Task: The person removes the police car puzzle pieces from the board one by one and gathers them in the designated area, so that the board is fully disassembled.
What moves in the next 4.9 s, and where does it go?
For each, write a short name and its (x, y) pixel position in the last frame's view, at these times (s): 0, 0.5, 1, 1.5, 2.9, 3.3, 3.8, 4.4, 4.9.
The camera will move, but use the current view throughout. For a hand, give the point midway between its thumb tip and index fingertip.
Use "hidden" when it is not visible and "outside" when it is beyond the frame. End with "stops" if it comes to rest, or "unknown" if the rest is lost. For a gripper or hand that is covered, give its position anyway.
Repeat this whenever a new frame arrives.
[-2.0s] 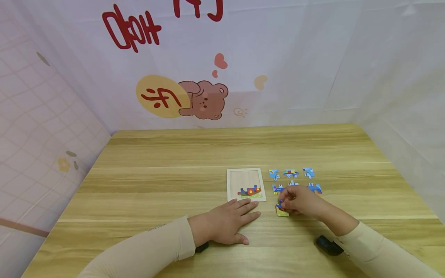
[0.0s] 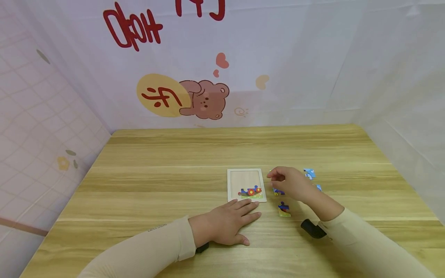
puzzle piece with orange headlight: (246, 193) (246, 193) (244, 194) (244, 194) (270, 183) (286, 187) (298, 199) (305, 211) (306, 212)
right hand: (270, 183) (251, 186) (244, 192) (243, 193) (269, 181) (286, 184) (297, 198) (303, 210) (301, 211)

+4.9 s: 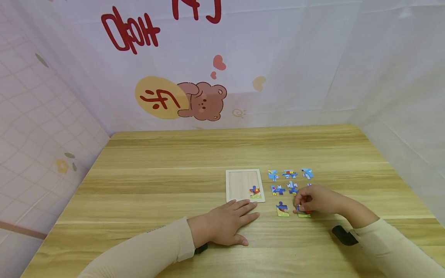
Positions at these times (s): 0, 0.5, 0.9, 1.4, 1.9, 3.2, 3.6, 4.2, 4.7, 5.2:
red, blue and green corner puzzle piece: (254, 192) (254, 192) (254, 192) (254, 192) (254, 192) (255, 192) (254, 192) (255, 192) (255, 192) (261, 185)
right hand: (299, 211) (299, 211) (297, 208) (290, 197) (277, 192) (256, 189) (255, 191) (256, 190) (256, 190) (261, 183)

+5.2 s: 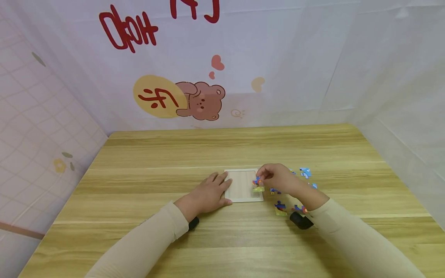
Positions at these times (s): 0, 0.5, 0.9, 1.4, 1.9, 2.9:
red, blue and green corner puzzle piece: (259, 185) (281, 182) (300, 188) (314, 200) (320, 206) (322, 208)
right hand: (259, 182) (282, 179) (301, 184) (313, 197) (320, 203) (321, 206)

